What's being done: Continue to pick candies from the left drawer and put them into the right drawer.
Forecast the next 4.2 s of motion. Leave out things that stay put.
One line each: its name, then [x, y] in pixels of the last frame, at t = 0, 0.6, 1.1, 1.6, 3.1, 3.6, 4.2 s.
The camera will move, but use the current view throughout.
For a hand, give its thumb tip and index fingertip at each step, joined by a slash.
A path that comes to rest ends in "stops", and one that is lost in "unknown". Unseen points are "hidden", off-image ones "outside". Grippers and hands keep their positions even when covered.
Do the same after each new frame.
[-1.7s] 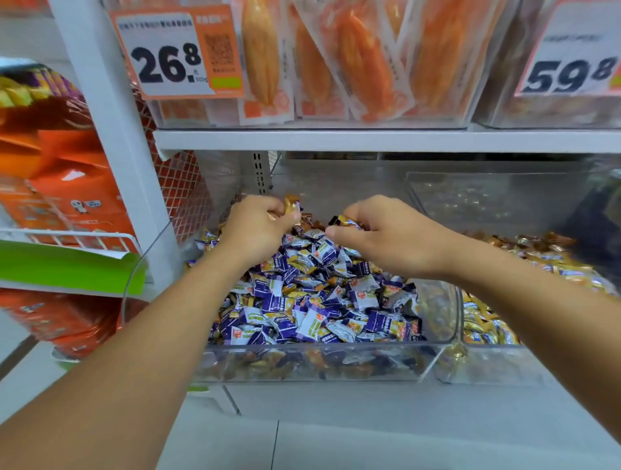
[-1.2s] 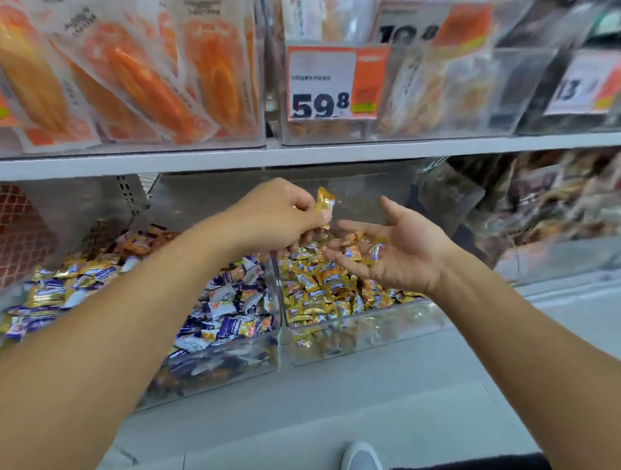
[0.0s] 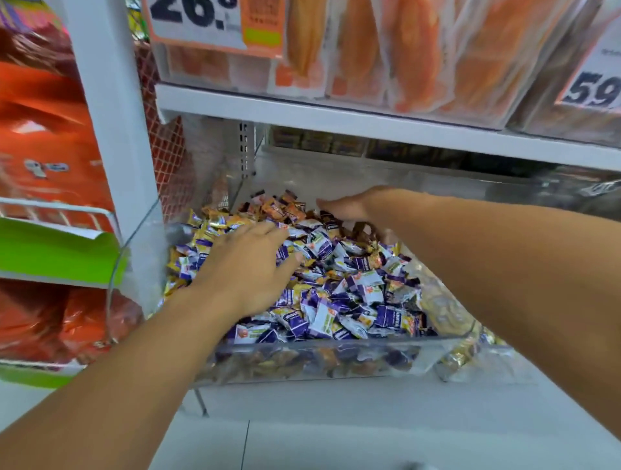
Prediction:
handful of gold-wrapped candies: hidden hidden hidden hidden [330, 227] [259, 218] [290, 224]
left hand: [301, 251]/[287, 232] [277, 228]/[285, 215] [316, 244]/[314, 223] [312, 287]/[308, 247] [286, 231]/[307, 232] [273, 227]/[292, 215] [324, 215]/[314, 234]
right hand: [315, 200]/[337, 208] [279, 219]/[304, 244] [377, 257]/[366, 250] [375, 304]/[344, 246] [337, 240]/[364, 258] [349, 256]/[359, 248] [351, 204]/[354, 220]

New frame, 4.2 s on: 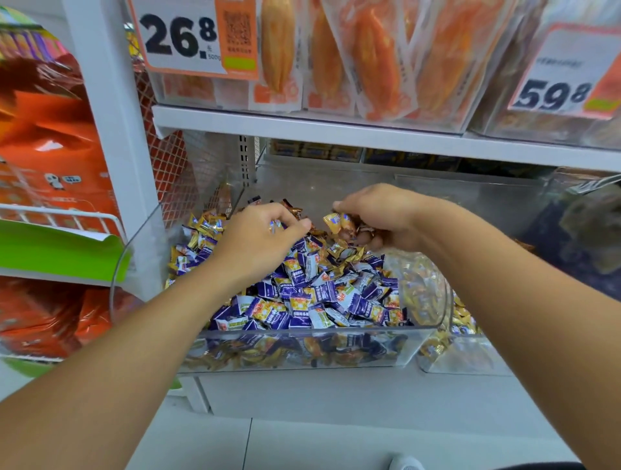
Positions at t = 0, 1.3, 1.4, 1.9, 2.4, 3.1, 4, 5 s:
handful of gold-wrapped candies: [277, 225] [279, 222] [289, 222] [279, 231] [281, 233] [284, 234] [287, 232] hidden
gold-wrapped candy: hidden hidden hidden hidden hidden hidden [315, 228] [515, 240]
left hand: [307, 216]/[299, 233] [266, 210]/[267, 219] [276, 208]/[277, 219] [265, 217]/[266, 225] [268, 219]/[269, 227] [273, 220]/[273, 227] [281, 224]/[276, 223] [483, 208]/[488, 208]
right hand: [334, 205]/[337, 220] [326, 230]/[341, 229] [327, 246]/[341, 239] [349, 250]/[358, 257] [344, 245]/[351, 244] [304, 237]/[335, 243] [318, 235]/[328, 233] [521, 243]/[508, 250]

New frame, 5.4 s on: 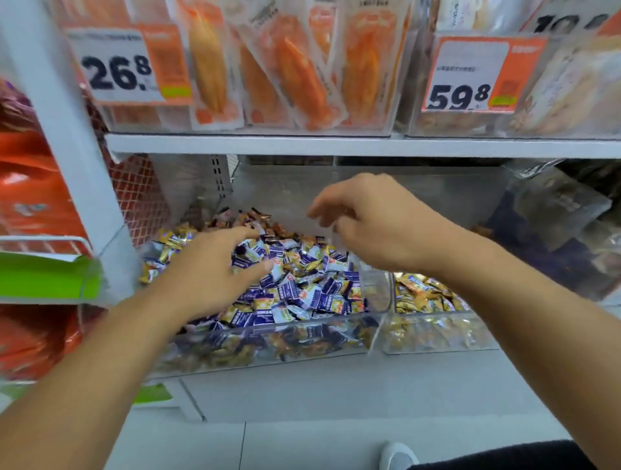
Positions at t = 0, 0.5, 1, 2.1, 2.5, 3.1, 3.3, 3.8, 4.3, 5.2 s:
left hand: [272, 264]/[260, 231] [254, 286]/[246, 242] [253, 287]/[240, 239] [259, 234]/[250, 249] [267, 245]/[273, 247] [285, 275]/[277, 280] [279, 269]/[273, 273] [267, 215]/[273, 232] [299, 259]/[283, 260] [253, 237]/[250, 244]
right hand: [349, 213]/[318, 211] [268, 210]/[286, 210] [258, 195]/[278, 238] [308, 282]/[310, 269] [330, 304]/[330, 292] [345, 330]/[359, 310] [338, 325]/[350, 313] [266, 214]/[267, 231] [311, 288]/[305, 265] [296, 234]/[305, 244]

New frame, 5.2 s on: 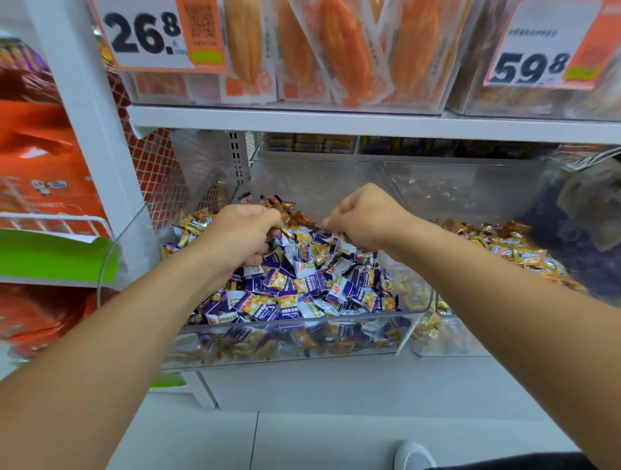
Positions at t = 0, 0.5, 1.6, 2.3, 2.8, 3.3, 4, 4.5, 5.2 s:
handful of gold-wrapped candies: [275, 235] [258, 238] [267, 235] [378, 211] [441, 220] hidden hidden hidden hidden
handful of gold-wrapped candies: hidden hidden hidden [470, 207] [485, 231] hidden hidden hidden hidden
handful of gold-wrapped candies: hidden hidden hidden hidden hidden hidden hidden [298, 222] [264, 201]
left hand: [281, 224]/[278, 232] [263, 229]/[262, 220] [272, 204]/[293, 218] [414, 215]/[409, 202] [462, 194]/[477, 187] [306, 250]/[306, 234] [267, 255]/[274, 251] [290, 234]/[280, 205] [271, 201]/[275, 209]
right hand: [325, 223]/[335, 234] [308, 257]/[318, 251] [323, 245]/[337, 236] [462, 197]/[457, 201] [574, 178]/[476, 205] [402, 213]/[384, 220] [282, 218]/[301, 231] [289, 240]/[301, 240] [311, 233]/[326, 239]

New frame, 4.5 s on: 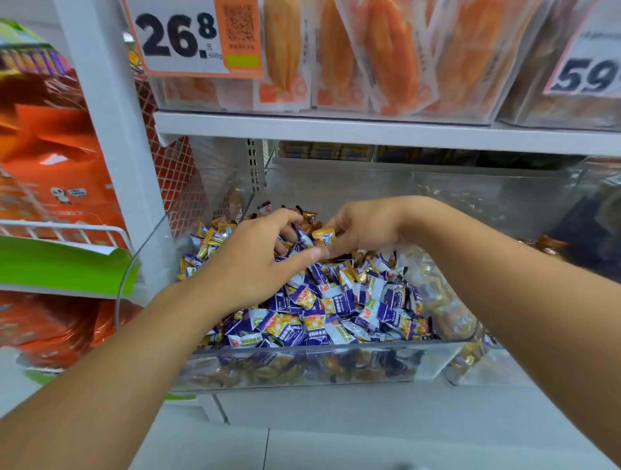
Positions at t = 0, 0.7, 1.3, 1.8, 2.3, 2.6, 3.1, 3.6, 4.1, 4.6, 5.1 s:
handful of gold-wrapped candies: [323, 235] [290, 213] [284, 223] [312, 232] [295, 217] [298, 227] [291, 238] [290, 239] [287, 245] [329, 242] [479, 224]
handful of gold-wrapped candies: hidden hidden hidden hidden hidden hidden hidden hidden hidden [382, 233] [531, 241]
left hand: [318, 249]/[306, 217] [297, 212]/[300, 222] [295, 217]/[304, 231] [322, 227]/[319, 236] [297, 211]/[299, 210] [305, 209]/[305, 214] [301, 220]/[304, 228] [306, 218]/[309, 229] [304, 223]/[307, 233] [346, 224]/[349, 222] [494, 229]/[518, 210]
right hand: [314, 254]/[325, 253] [338, 247]/[352, 253] [347, 264]/[338, 262] [325, 219]/[318, 219] [358, 250]/[374, 251] [366, 273]/[374, 275] [365, 232]/[369, 236] [357, 273]/[342, 245] [343, 255]/[351, 259] [379, 233]/[392, 250] [532, 242]/[531, 249]

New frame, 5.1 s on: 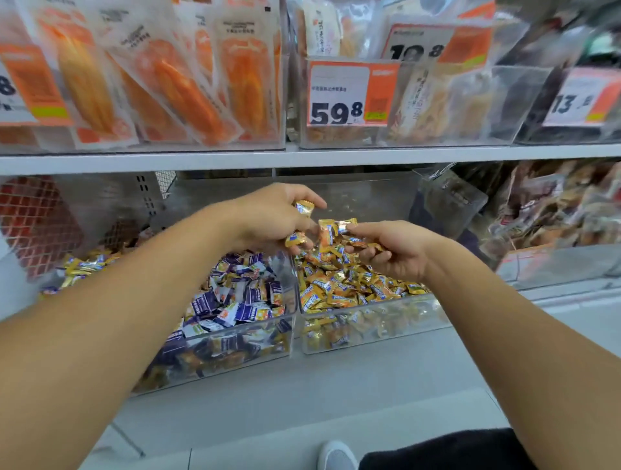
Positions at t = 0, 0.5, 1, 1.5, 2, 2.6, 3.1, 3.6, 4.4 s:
handful of gold-wrapped candies: [347, 231] [373, 244] hidden hidden hidden hidden hidden hidden hidden
left hand: [310, 226]/[327, 209] [344, 205]/[357, 206] [237, 270]/[246, 261] [172, 333]/[187, 286] [137, 268]/[139, 254] [16, 278]/[54, 265] [71, 308]/[91, 290] [29, 279]/[57, 261] [92, 380]/[78, 351]
right hand: [349, 232]/[347, 237] [370, 225]/[358, 234] [345, 220]/[344, 221] [231, 332]/[220, 297] [145, 307]/[128, 279] [61, 358]/[26, 362] [183, 293]/[170, 290] [71, 382]/[22, 365] [170, 313]/[148, 278]

